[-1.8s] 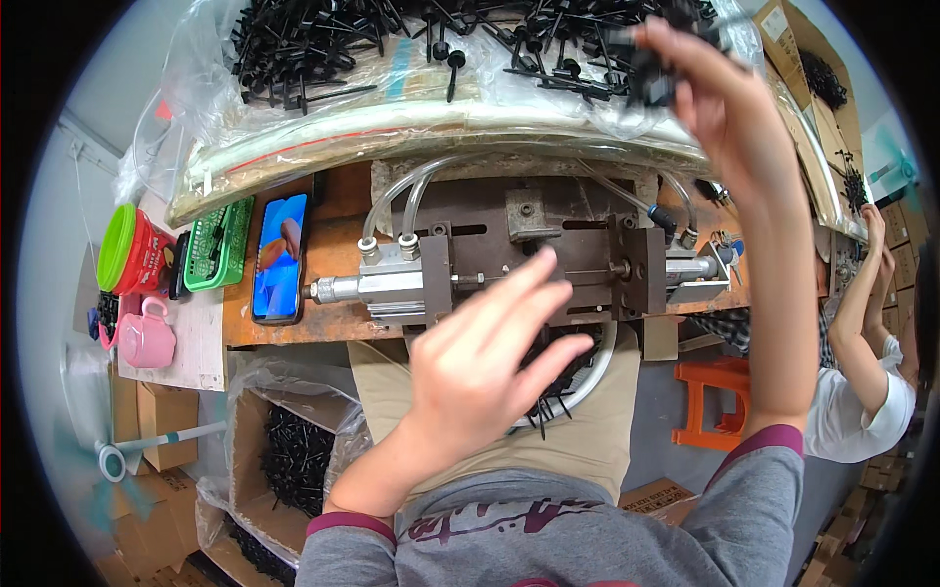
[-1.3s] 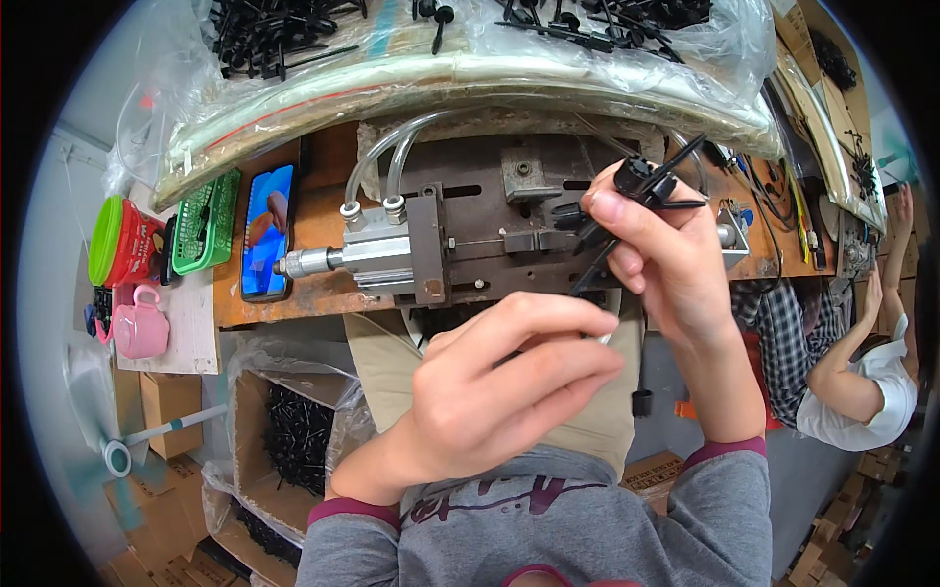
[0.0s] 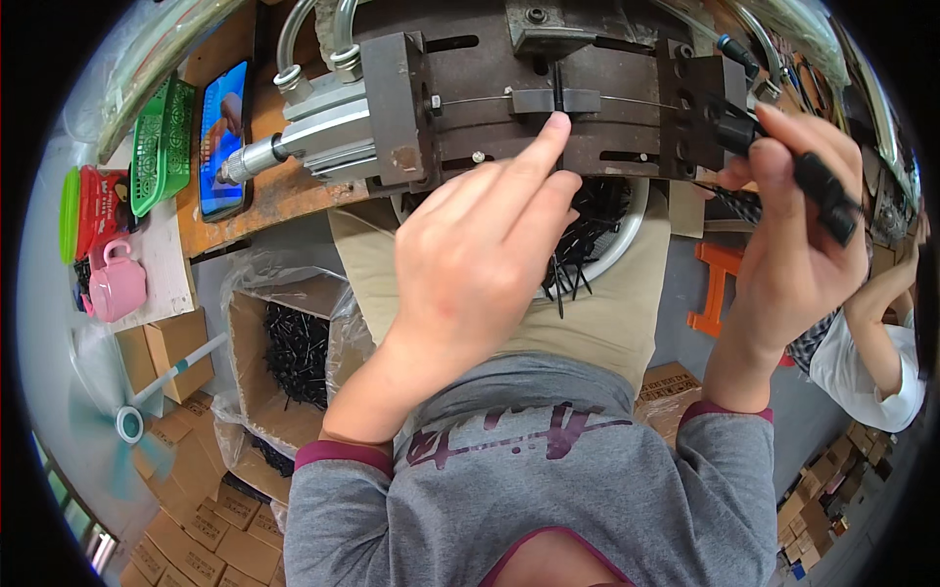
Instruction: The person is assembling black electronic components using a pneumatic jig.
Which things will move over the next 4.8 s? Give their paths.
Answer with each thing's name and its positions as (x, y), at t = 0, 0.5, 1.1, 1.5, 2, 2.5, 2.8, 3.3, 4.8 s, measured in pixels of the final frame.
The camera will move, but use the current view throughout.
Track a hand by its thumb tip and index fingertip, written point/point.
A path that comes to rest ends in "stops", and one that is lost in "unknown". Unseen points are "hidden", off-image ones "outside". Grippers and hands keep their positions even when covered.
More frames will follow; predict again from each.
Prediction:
bunch of black plastic stem components: (786, 161) (669, 209) (759, 186) (712, 134) (783, 160) hidden hidden hidden hidden
left hand: (558, 216)/(564, 183) (607, 238)/(615, 184) (560, 204)/(567, 164) (605, 254)/(647, 214) (554, 186)/(555, 174) (510, 274)/(527, 233) (503, 296)/(507, 259) (489, 289)/(488, 262) (555, 204)/(559, 175)
right hand: (759, 149)/(758, 106) (654, 208)/(654, 152) (718, 173)/(726, 138) (693, 144)/(652, 121) (842, 207)/(758, 103) (594, 217)/(599, 187) (580, 187)/(580, 163) (591, 273)/(590, 268) unknown

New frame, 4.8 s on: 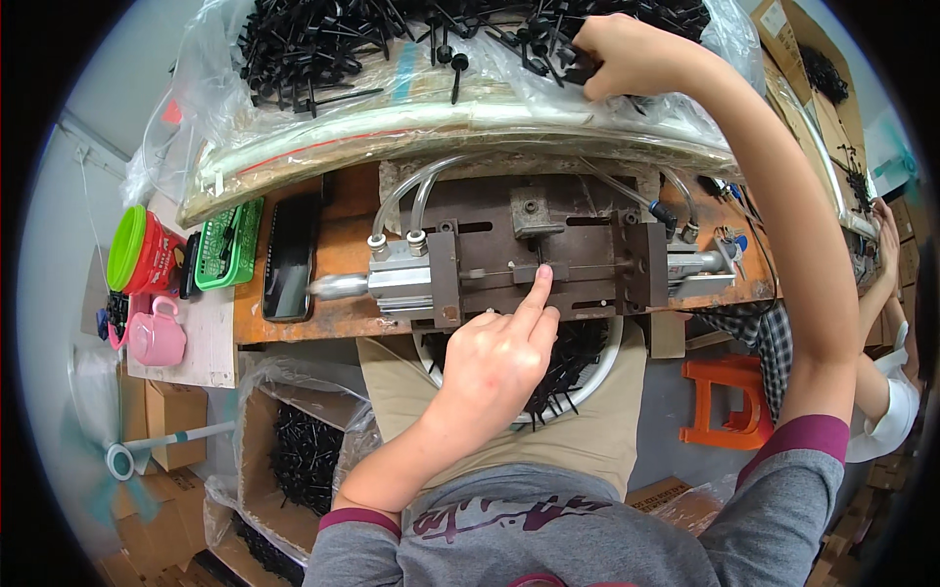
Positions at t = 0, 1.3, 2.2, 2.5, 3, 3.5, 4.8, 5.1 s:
bunch of black plastic stem components: (582, 66) (643, 206) (659, 330) (621, 351) (646, 315) (702, 341) (623, 333) (679, 328)
black plastic stem component: hidden (563, 281) (539, 261) (538, 290) hidden hidden hidden hidden
left hand: (540, 342)/(542, 322) (530, 343)/(544, 306) (549, 349)/(548, 317) (583, 396)/(580, 329) (557, 429)/(564, 378) (536, 337)/(546, 314) (593, 410)/(594, 362) (547, 355)/(546, 330)
right hand: (596, 91)/(602, 65) (696, 168)/(655, 178) (642, 310)/(639, 281) (606, 337)/(599, 310) (643, 316)/(608, 311) (674, 322)/(683, 294) (606, 355)/(607, 312) (696, 322)/(649, 277)

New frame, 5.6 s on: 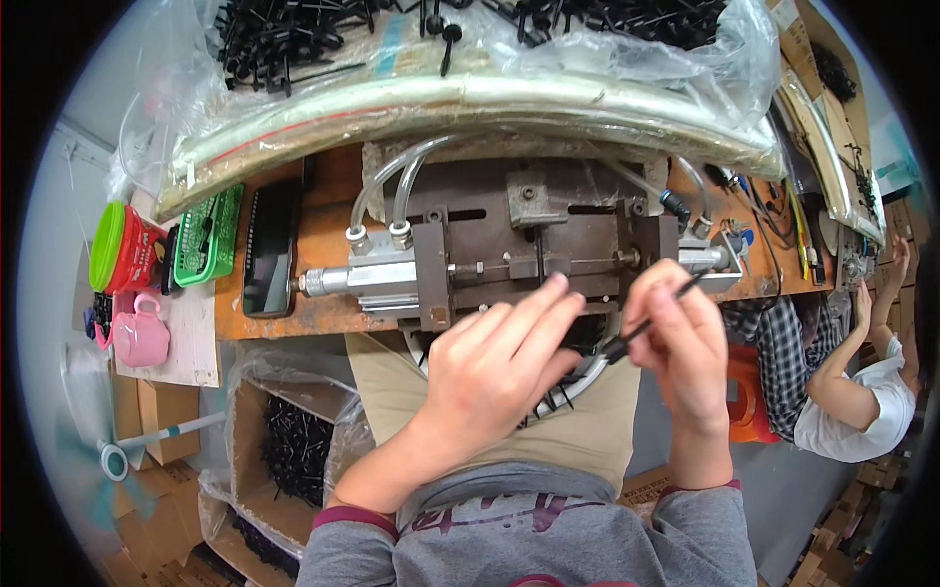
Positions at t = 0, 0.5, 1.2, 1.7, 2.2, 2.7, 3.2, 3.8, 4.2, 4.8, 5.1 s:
bunch of black plastic stem components: hidden hidden (624, 29) (637, 45) (679, 48) (678, 68) (709, 86) (744, 88) (630, 292) (676, 357) (613, 379)
black plastic stem component: hidden hidden hidden hidden hidden (584, 118) (531, 264) (535, 250) (549, 279) hidden hidden
left hand: (561, 362)/(569, 302) (546, 359)/(541, 334) (543, 340)/(543, 318) (585, 426)/(593, 361) (563, 184)/(572, 100) (593, 218)/(606, 163) (538, 355)/(540, 331) (535, 338)/(539, 313) (576, 383)/(594, 348) (540, 341)/(543, 314) (592, 415)/(609, 369)
right hand: (650, 281)/(633, 310) (699, 36)/outside (605, 53)/(607, 25) (651, 71)/(639, 35) (663, 46)/(648, 48) (668, 33)/(643, 41) (681, 68)/(682, 64) (736, 64)/(711, 55) (584, 317)/(576, 307) (651, 303)/(655, 265) (601, 318)/(594, 270)

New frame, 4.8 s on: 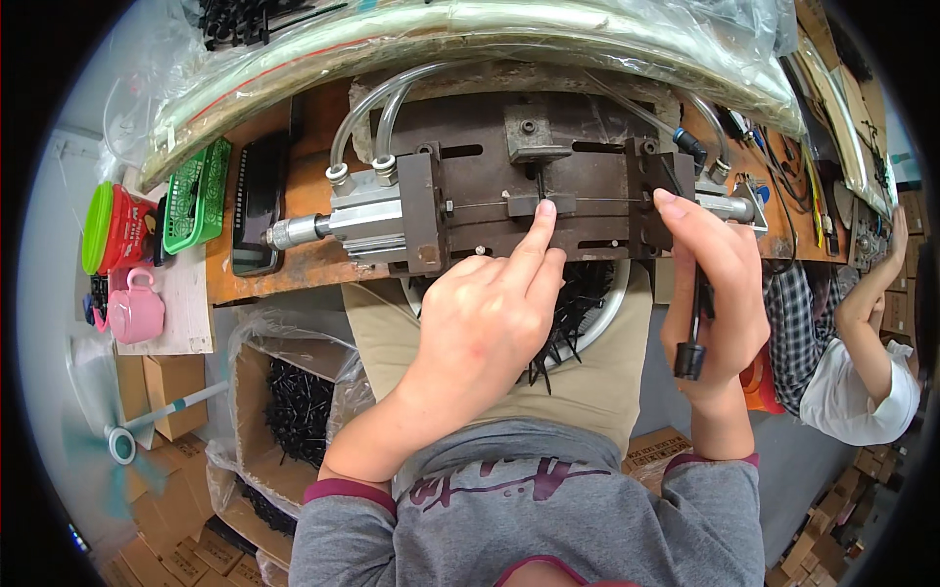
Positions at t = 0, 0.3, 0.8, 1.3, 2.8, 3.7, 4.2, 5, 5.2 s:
bunch of black plastic stem components: (693, 308) (623, 331) (701, 246) hidden hidden hidden hidden hidden hidden
bunch of black plastic stem components: hidden hidden hidden hidden outside hidden (843, 69) (766, 98) (741, 149)
black plastic stem component: hidden hidden hidden hidden (537, 184) (576, 155) (559, 177) (541, 202) (539, 197)
left hand: (544, 288)/(546, 258) (600, 370)/(620, 318) (543, 287)/(551, 257) outside (542, 285)/(544, 261) (566, 284)/(567, 240) (585, 165)/(589, 147) (553, 297)/(547, 272) (540, 288)/(545, 262)
right hand: (665, 248)/(670, 202) (609, 262)/(602, 207) (668, 273)/(687, 175) (576, 297)/(581, 270) outside unknown

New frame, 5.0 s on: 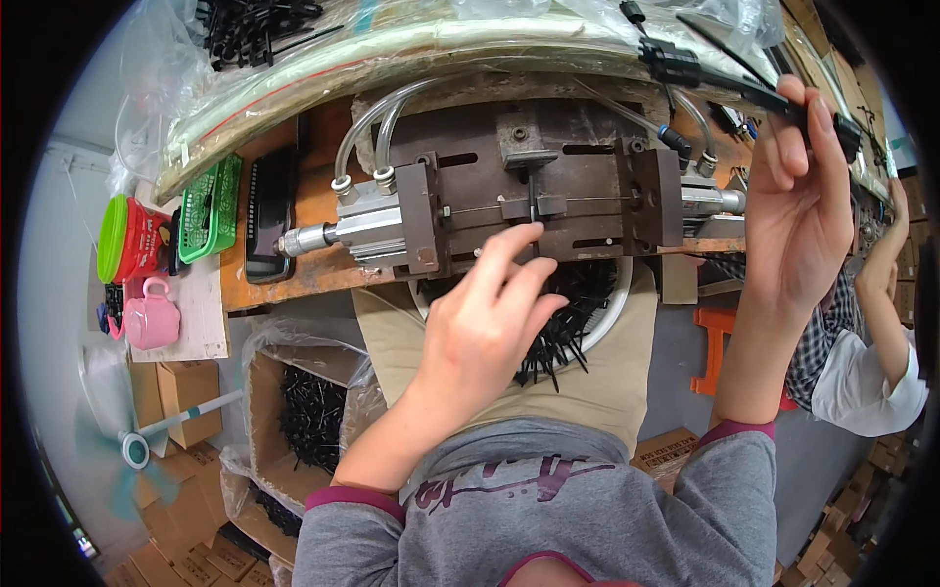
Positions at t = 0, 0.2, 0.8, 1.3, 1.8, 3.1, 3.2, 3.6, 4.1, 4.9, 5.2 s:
bunch of black plastic stem components: (742, 88) (719, 141) (665, 256) (681, 212) (680, 239) (632, 286) (655, 294) (676, 288) (627, 292) (667, 297) (655, 288)
black plastic stem component: hidden hidden hidden hidden hidden (580, 307) (556, 267) (534, 196) (537, 225) hidden hidden
left hand: (549, 296)/(542, 271) (538, 288)/(541, 263) (564, 361)/(565, 278) (545, 346)/(537, 302) (551, 293)/(546, 261) (582, 348)/(581, 301) (569, 347)/(575, 299) (544, 294)/(545, 264) (593, 387)/(594, 304) (548, 288)/(548, 261) (543, 299)/(540, 267)
right hand: (829, 132)/(794, 79) (803, 156)/(778, 124) (699, 227)/(689, 223) (740, 204)/(727, 196) (734, 225)/(726, 221) (609, 295)/(605, 266) (615, 280)/(613, 260) (632, 266)/(650, 251) (619, 307)/(609, 260) (640, 265)/(662, 255) (636, 269)/(657, 262)

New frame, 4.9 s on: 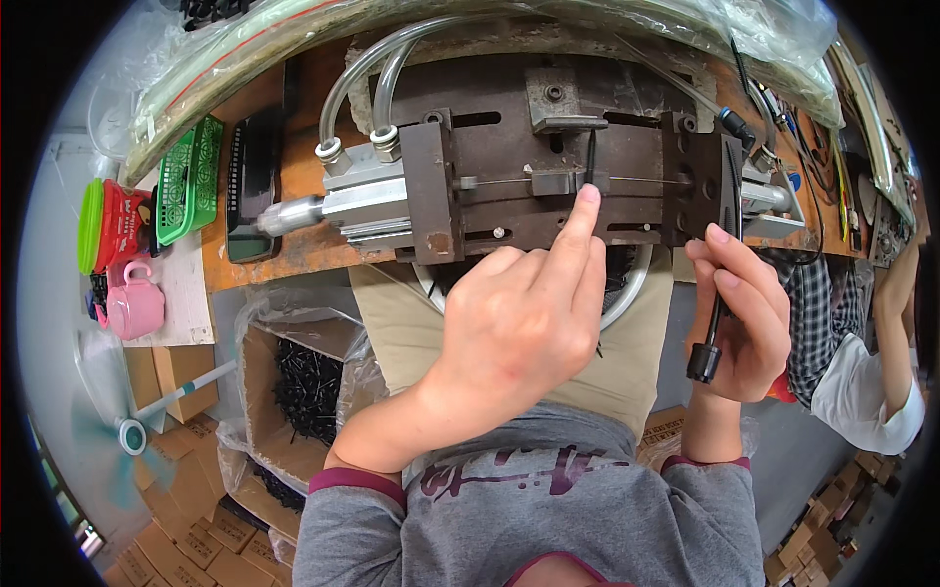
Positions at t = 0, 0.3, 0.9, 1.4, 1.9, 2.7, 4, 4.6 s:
bunch of black plastic stem components: (717, 308) (703, 294) (683, 253) (716, 266) hidden hidden hidden hidden
left hand: (576, 277)/(581, 247) (569, 289)/(571, 254) (616, 381)/(649, 321) (568, 280)/(575, 246) (535, 363)/(547, 336) (528, 336)/(534, 261) (483, 352)/(497, 317) (512, 356)/(519, 345)
right hand: (686, 264)/(721, 262) (679, 266)/(714, 269) (641, 275)/(658, 276) (658, 295)/(704, 261) (595, 286)/(597, 257) (542, 317)/(566, 251) (495, 337)/(498, 302) (528, 363)/(523, 327)

